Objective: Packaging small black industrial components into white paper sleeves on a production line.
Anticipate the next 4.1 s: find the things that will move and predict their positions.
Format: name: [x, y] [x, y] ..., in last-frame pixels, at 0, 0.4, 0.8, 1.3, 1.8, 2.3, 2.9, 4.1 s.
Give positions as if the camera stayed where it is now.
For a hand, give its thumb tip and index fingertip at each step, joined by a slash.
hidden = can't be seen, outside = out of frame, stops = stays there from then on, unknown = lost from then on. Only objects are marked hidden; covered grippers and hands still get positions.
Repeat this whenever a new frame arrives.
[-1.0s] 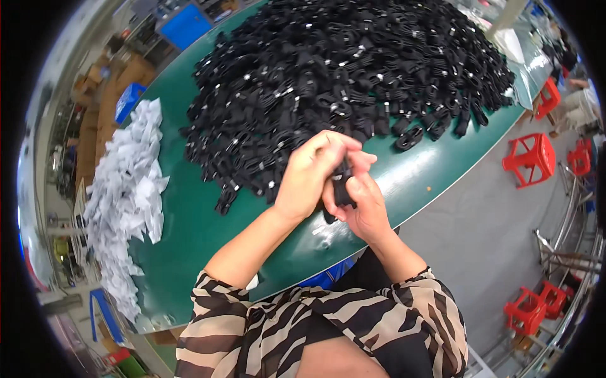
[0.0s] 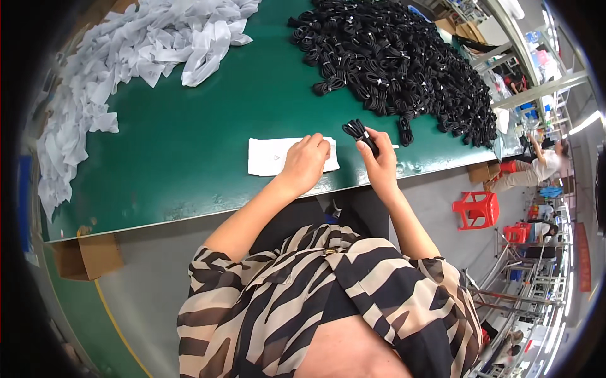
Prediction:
coiled black cable: [361, 136] [358, 153] [359, 154] [348, 166] [345, 140] hidden hidden hidden
white paper sleeve: [282, 156] [281, 161] [283, 155] [293, 151] [313, 147] [283, 117] [215, 75] [215, 75]
coiled black cable: [329, 86] [329, 86] [329, 86] [329, 86] [329, 86] [329, 86] [335, 107] [338, 157]
left hand: [327, 158]/[324, 155] [323, 155]/[321, 155] [322, 153]/[321, 152] [326, 154]/[326, 151] [322, 132]/[316, 134] [275, 84]/[281, 84] [326, 168]/[327, 156] [312, 164]/[317, 158]
right hand: [358, 143]/[362, 130] [360, 161]/[364, 144] [359, 163]/[362, 146] [348, 167]/[349, 152] [343, 149]/[353, 124] [319, 107]/[317, 92] [339, 112]/[338, 105] [344, 152]/[336, 153]

